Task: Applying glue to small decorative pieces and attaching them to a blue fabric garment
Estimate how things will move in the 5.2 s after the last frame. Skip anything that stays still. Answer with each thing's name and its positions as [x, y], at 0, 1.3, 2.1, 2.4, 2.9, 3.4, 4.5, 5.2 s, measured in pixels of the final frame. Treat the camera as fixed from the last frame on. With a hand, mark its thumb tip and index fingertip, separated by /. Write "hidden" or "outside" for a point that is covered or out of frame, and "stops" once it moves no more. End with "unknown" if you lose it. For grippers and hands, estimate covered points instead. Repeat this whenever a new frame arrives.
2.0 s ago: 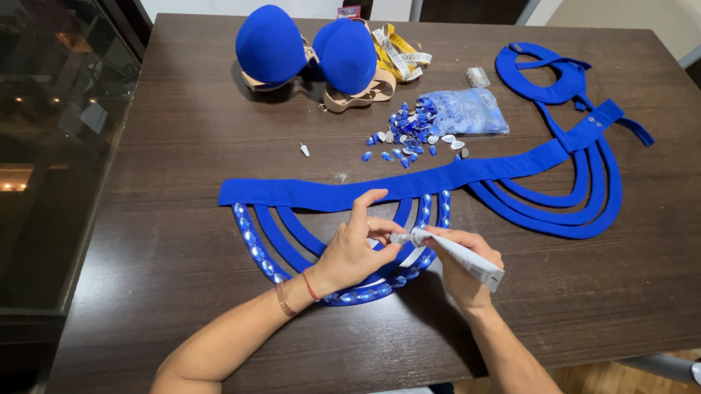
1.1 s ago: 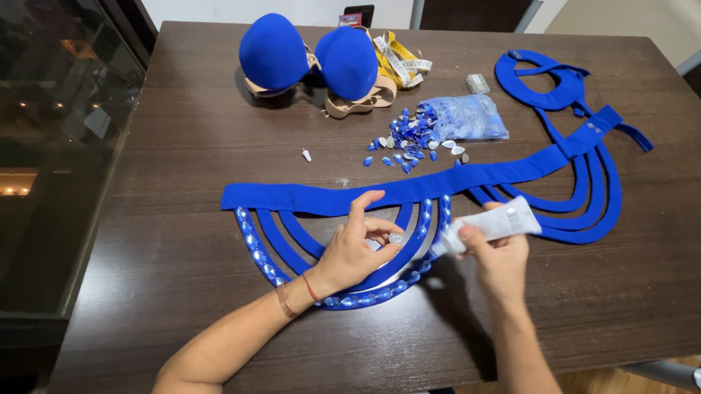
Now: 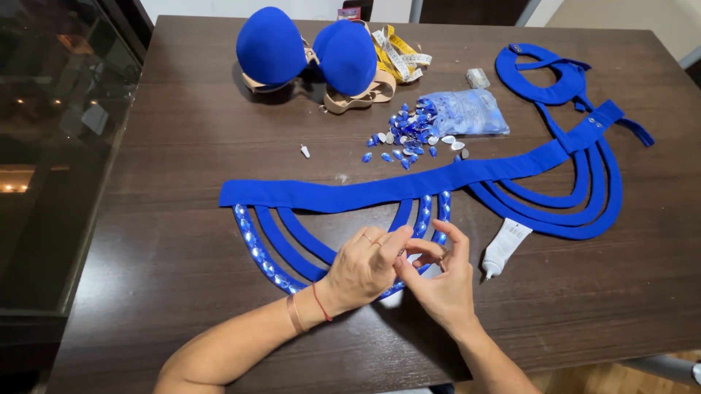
blue teardrop rhinestone: [401, 257] [412, 234] [413, 240] stops
left hand: [400, 246]/[405, 232] [413, 235]/[410, 229] [413, 246]/[405, 241] [412, 247]/[404, 242] [411, 248]/[403, 241] [405, 249]/[400, 244] [365, 156]/[360, 152] [370, 151]/[371, 157]
right hand: [396, 260]/[433, 225] [471, 230]/[458, 213] [437, 254]/[439, 229] [435, 262]/[419, 241] [433, 265]/[416, 243] [432, 263]/[413, 241] [489, 240]/[532, 221] [498, 239]/[525, 220]

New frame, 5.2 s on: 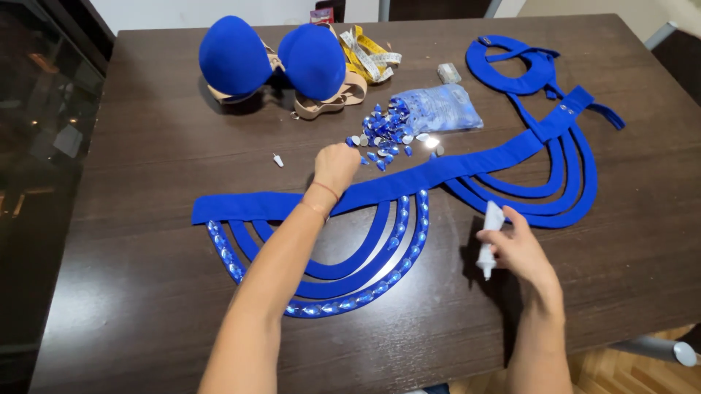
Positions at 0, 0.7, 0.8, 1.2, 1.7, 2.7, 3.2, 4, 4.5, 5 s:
B-7000 glue tube: [490, 236] [482, 213] [468, 213] [446, 216] [454, 215] [480, 242] [478, 244] [483, 245] [485, 245] [487, 249]
blue teardrop rhinestone: hidden hidden [402, 224] [406, 227] [411, 232] [417, 249] stops
left hand: [346, 155]/[347, 162] [387, 210]/[394, 195] [398, 227]/[405, 210] [412, 243]/[415, 225] [408, 249]/[408, 229] [416, 257]/[417, 238] stops
right hand: [477, 235]/[503, 213] [483, 211]/[470, 205] [466, 210]/[454, 203] [447, 211]/[432, 209] [476, 206]/[454, 197] [552, 220]/[495, 243] [549, 223]/[493, 248] [556, 224]/[499, 249] [558, 224]/[502, 249] [560, 228]/[505, 253]

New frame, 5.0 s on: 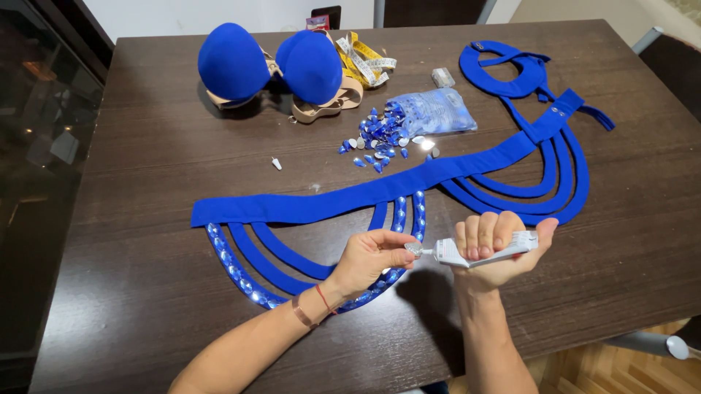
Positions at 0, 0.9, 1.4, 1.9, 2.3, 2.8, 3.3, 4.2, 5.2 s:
B-7000 glue tube: [484, 248] [482, 244] [490, 258] [490, 258] [490, 258] [490, 258] [490, 258] [490, 258] [548, 230]
blue teardrop rhinestone: [413, 248] [401, 251] [401, 250] [400, 249] [385, 257] stops
left hand: [413, 256]/[413, 237] [405, 251]/[409, 243] [412, 248]/[400, 252] [382, 230]/[376, 231] [374, 250]/[356, 251] [364, 253]/[357, 255] [366, 264]/[368, 254] [359, 241]/[358, 233] [356, 154]/[359, 161]
right hand: [554, 226]/[501, 252] [467, 233]/[480, 210] [398, 267]/[407, 248] [397, 259]/[407, 247] [376, 264]/[389, 253] [376, 263]/[387, 252] [399, 266]/[392, 252] [444, 250]/[450, 224] [545, 224]/[533, 227]

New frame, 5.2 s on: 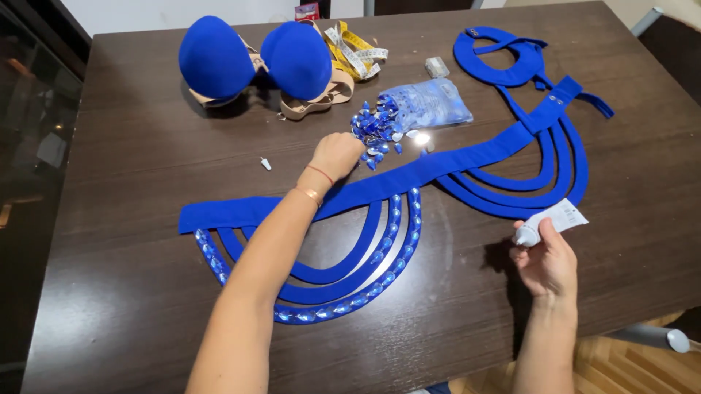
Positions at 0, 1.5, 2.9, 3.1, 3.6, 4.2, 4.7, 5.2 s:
B-7000 glue tube: [548, 223] [535, 226] [431, 219] [409, 222] [399, 229] [453, 215] [440, 210] [452, 247]
blue teardrop rhinestone: hidden hidden [394, 245] [390, 244] [380, 240] [368, 236] [371, 242] [377, 248]
left hand: [349, 149]/[353, 156] [366, 145]/[362, 146] [392, 252]/[392, 239] [378, 258]/[379, 246] [378, 262]/[380, 245] [370, 247]/[368, 226] [373, 254]/[372, 232] [379, 260]/[379, 242]
right hand: [544, 217]/[533, 221] [521, 221]/[517, 221] [423, 217]/[408, 214] [398, 222]/[385, 219] [386, 232]/[377, 216] [480, 190]/[448, 194] [453, 194]/[443, 186] [510, 219]/[471, 244]

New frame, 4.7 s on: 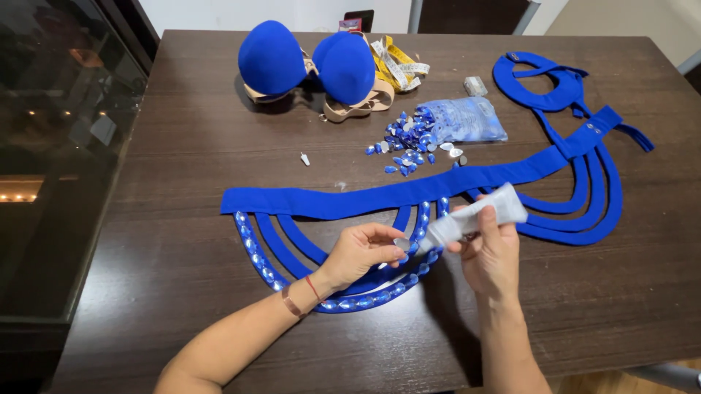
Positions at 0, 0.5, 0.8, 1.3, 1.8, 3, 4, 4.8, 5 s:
B-7000 glue tube: [473, 219] [482, 255] [483, 252] [481, 253] [484, 254] [488, 254] [492, 258] [482, 261] [486, 263]
blue teardrop rhinestone: [402, 243] [406, 250] [419, 263] [418, 261] [417, 259] [416, 260] [413, 254] [416, 261] [416, 260]
left hand: [403, 254]/[403, 234] [407, 261]/[408, 244] [420, 274]/[420, 255] [420, 270]/[419, 252] [419, 268]/[418, 252] [418, 269]/[417, 252] [415, 264]/[415, 247] [417, 270]/[416, 252] [416, 269]/[416, 251]
right hand: [488, 205]/[478, 197] [544, 233]/[502, 254] [547, 231]/[502, 250] [549, 235]/[500, 257] [554, 234]/[503, 259] [558, 236]/[507, 261] [573, 245]/[512, 262] [559, 248]/[499, 269] [566, 249]/[504, 271]

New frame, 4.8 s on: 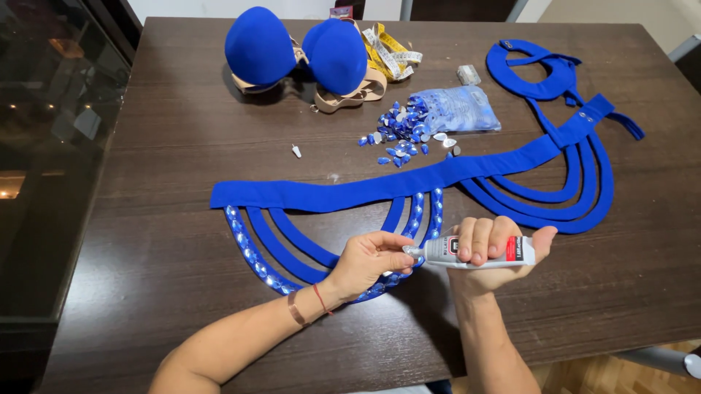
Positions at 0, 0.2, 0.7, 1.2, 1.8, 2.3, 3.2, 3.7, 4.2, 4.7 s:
B-7000 glue tube: [478, 251] [482, 253] [489, 249] [517, 258] [493, 269] stops
blue teardrop rhinestone: [412, 252] [411, 251] [410, 249] [394, 245] [389, 263] stops
left hand: [412, 261]/[412, 243] [411, 260]/[411, 242] [411, 259]/[410, 240] [393, 250]/[399, 240] [382, 274]/[378, 272] [384, 273]/[378, 271] [383, 272]/[385, 268] [375, 272]/[363, 267] [372, 278]/[353, 280] [371, 277]/[354, 280]
right hand: [555, 237]/[495, 258] [562, 238]/[500, 260] [566, 235]/[505, 255] [529, 294]/[505, 268] [469, 299]/[481, 277] [459, 300]/[469, 281] [394, 284]/[383, 258] [391, 267]/[383, 255] [387, 272]/[386, 262] [416, 243]/[412, 235]

